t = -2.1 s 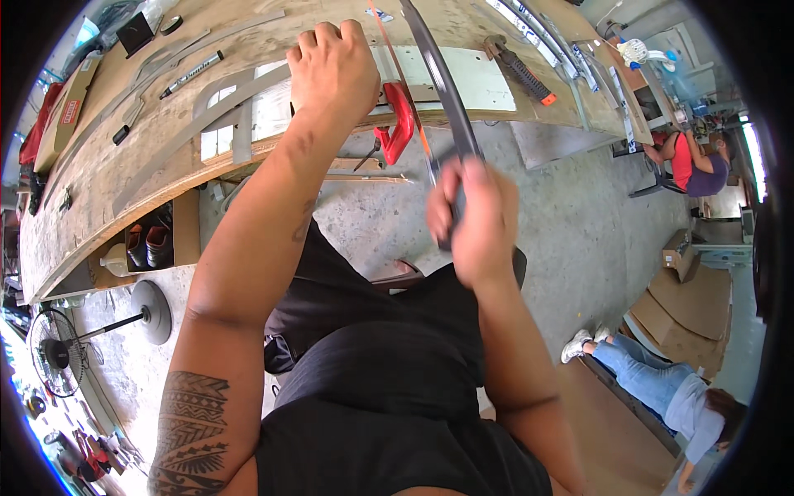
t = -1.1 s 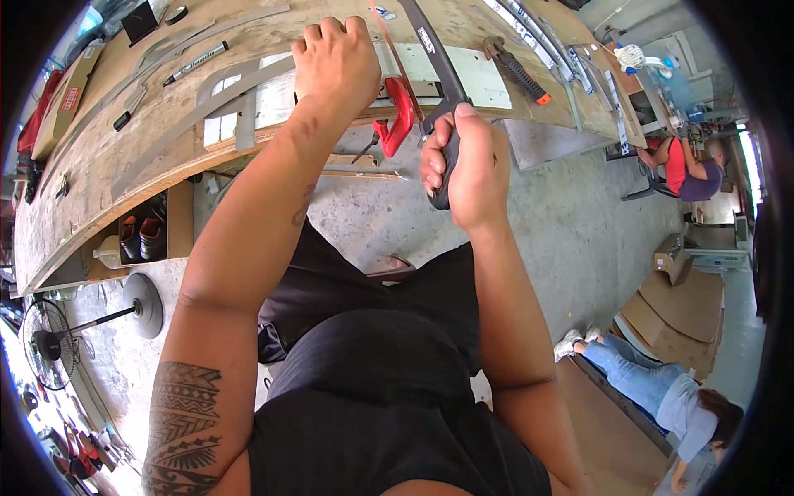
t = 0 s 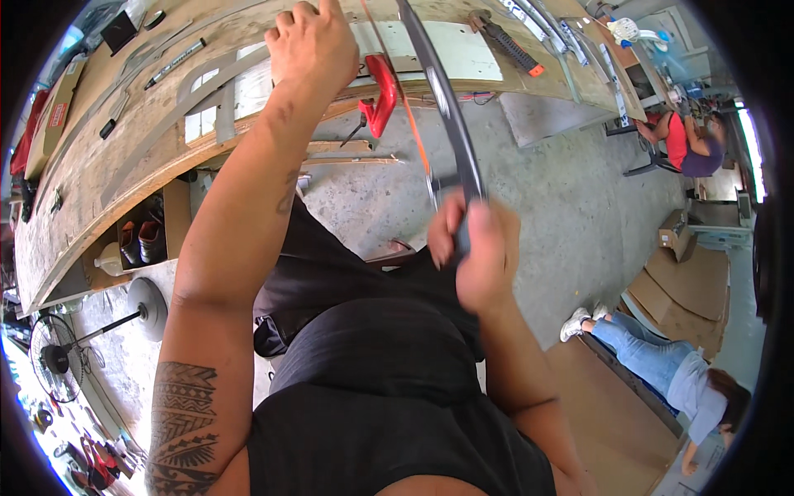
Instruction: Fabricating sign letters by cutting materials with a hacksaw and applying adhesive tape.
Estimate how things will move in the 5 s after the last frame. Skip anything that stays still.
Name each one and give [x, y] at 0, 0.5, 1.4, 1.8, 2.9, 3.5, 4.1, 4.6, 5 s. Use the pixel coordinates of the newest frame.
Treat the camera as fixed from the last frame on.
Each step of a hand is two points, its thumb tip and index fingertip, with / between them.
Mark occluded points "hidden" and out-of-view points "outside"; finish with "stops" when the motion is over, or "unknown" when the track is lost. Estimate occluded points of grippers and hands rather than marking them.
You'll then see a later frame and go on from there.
black hacksaw with orange blade: [444, 93] [422, 34] [426, 48] [462, 121] [465, 149] [460, 116] [424, 43] [469, 148] [424, 47]
right hand: [478, 203]/[453, 228] [456, 104]/[436, 148] [458, 112]/[436, 151] [493, 246]/[465, 262] [499, 301]/[471, 305] [494, 242]/[465, 260] [453, 96]/[435, 137] [503, 303]/[474, 309] [455, 95]/[436, 136]

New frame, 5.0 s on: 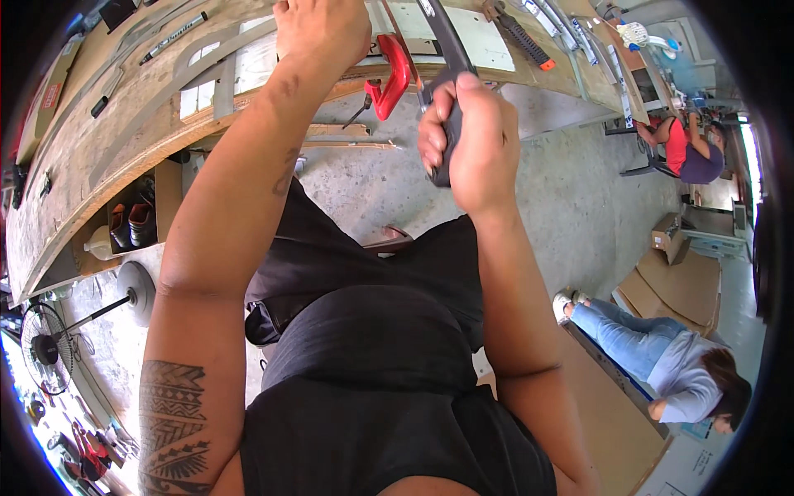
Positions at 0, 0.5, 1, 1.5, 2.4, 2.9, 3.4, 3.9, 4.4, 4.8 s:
black hacksaw with orange blade: [440, 27] [479, 134] [430, 16] [460, 69] [549, 63] [726, 156] [718, 123] [658, 61] [587, 41] [568, 27]
left hand: [351, 9]/outside [470, 365]/[519, 283] [492, 216]/[493, 98] [499, 306]/[522, 199] outside [337, 9]/outside [336, 12]/outside [342, 10]/outside [348, 11]/outside outside
right hand: [470, 78]/[446, 119] [503, 327]/[479, 323] [449, 119]/[439, 115] [484, 230]/[454, 211] [560, 191]/[548, 183] [658, 249]/[628, 228] [656, 249]/[607, 231] [654, 213]/[645, 218] [584, 213]/[566, 227] [547, 235]/[528, 246]

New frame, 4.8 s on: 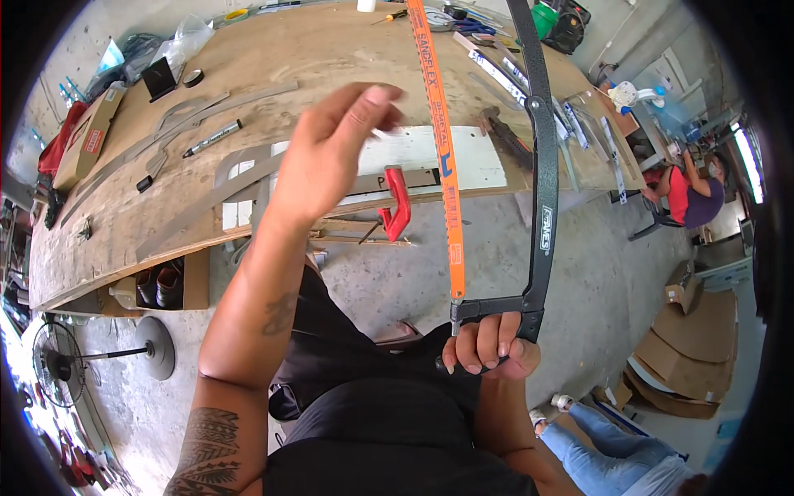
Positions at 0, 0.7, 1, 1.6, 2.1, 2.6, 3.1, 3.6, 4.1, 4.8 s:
black hacksaw with orange blade: [545, 149] [520, 152] [523, 151] [501, 154] [499, 153] [501, 156] [479, 160] [467, 159] [467, 154] [460, 151]
left hand: [388, 93]/[394, 108] [437, 205]/[408, 227] [433, 202]/[404, 227] [428, 216]/[407, 239] [428, 222]/[405, 241] [421, 221]/[407, 234] [379, 153]/[373, 157] [362, 159]/[354, 167] [363, 179]/[360, 147] [355, 183]/[355, 142]
right hand: [522, 343]/[507, 352] [495, 339]/[480, 352] [484, 338]/[468, 349] [503, 335]/[488, 352] [502, 331]/[486, 350] [504, 335]/[486, 355] [498, 332]/[482, 351] [483, 332]/[469, 349] [496, 329]/[476, 349] [500, 319]/[479, 344]

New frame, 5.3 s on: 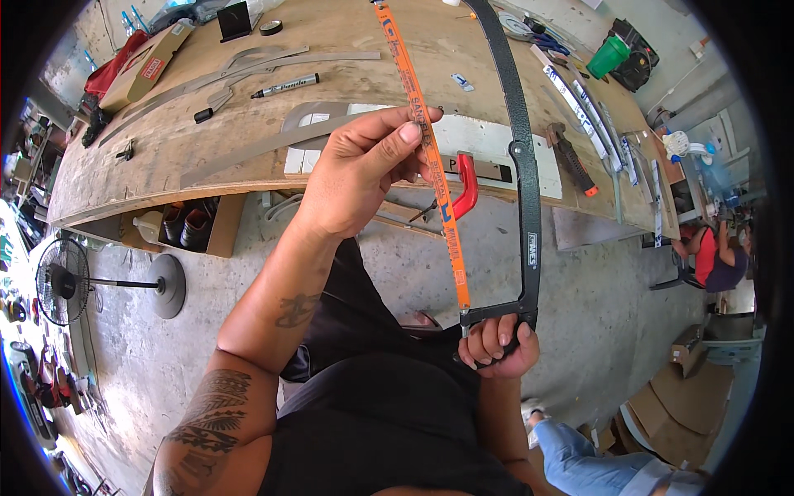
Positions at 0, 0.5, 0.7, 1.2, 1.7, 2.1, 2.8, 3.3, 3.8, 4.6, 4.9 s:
black hacksaw with orange blade: [524, 151] [523, 157] [523, 158] [531, 166] [529, 166] [562, 151] [509, 172] [503, 147] [516, 193] [514, 223] [508, 139]
left hand: [412, 127]/[436, 114] [407, 140]/[430, 116] [403, 150]/[426, 116] [400, 169]/[424, 123] [395, 175]/[421, 124] [434, 161]/[438, 143] [447, 111]/[449, 92] [442, 124]/[438, 107] [438, 126]/[436, 109] stops
right hand: [529, 325]/[506, 345] [528, 328]/[503, 348] [527, 328]/[502, 349] [527, 325]/[503, 348] [529, 325]/[503, 348] [574, 364]/[525, 358] [526, 343]/[485, 335] [519, 266]/[486, 283] [529, 350]/[491, 355] [508, 393]/[480, 389] [534, 225]/[499, 251]

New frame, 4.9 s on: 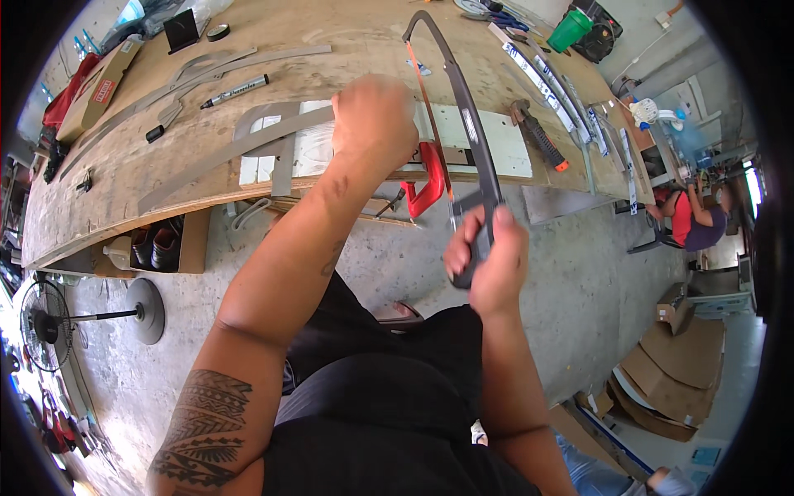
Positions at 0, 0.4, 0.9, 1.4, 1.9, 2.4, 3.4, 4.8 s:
black hacksaw with orange blade: [469, 122] [483, 204] [467, 117] [495, 215] [473, 125] [487, 192] [480, 143] [497, 217]
right hand: [505, 209]/[470, 237] [498, 358]/[468, 361] [499, 193]/[467, 226] [502, 404]/[474, 402] [499, 205]/[468, 235] [507, 352]/[473, 359] [518, 245]/[480, 272] [508, 385]/[476, 387]

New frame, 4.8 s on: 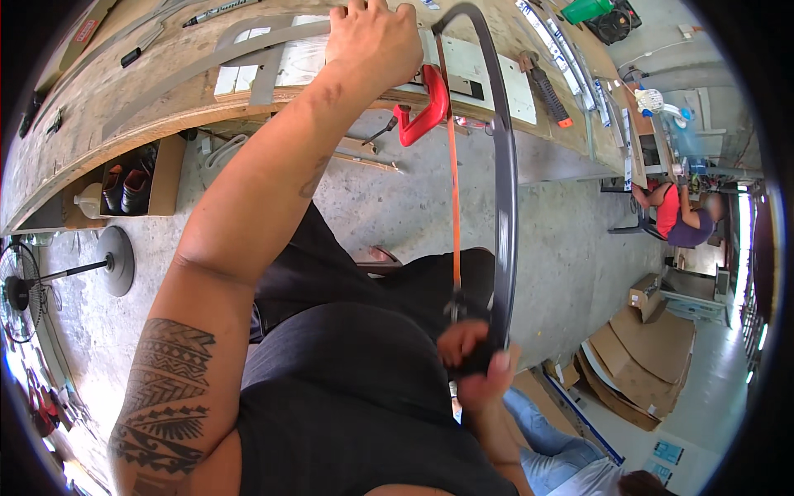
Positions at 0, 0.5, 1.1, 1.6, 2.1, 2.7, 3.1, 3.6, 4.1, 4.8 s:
black hacksaw with orange blade: [505, 155] [484, 40] [502, 130] [498, 106] [492, 61] [506, 155] [485, 47] [503, 163] [484, 50] [483, 47]
right hand: [505, 342]/[465, 341] [516, 115]/[475, 148] [513, 286]/[469, 298] [516, 237]/[471, 255] [523, 160]/[475, 187] [504, 359]/[463, 358] [513, 121]/[470, 155] [500, 359]/[459, 359] [491, 174]/[464, 183] [499, 147]/[471, 157]

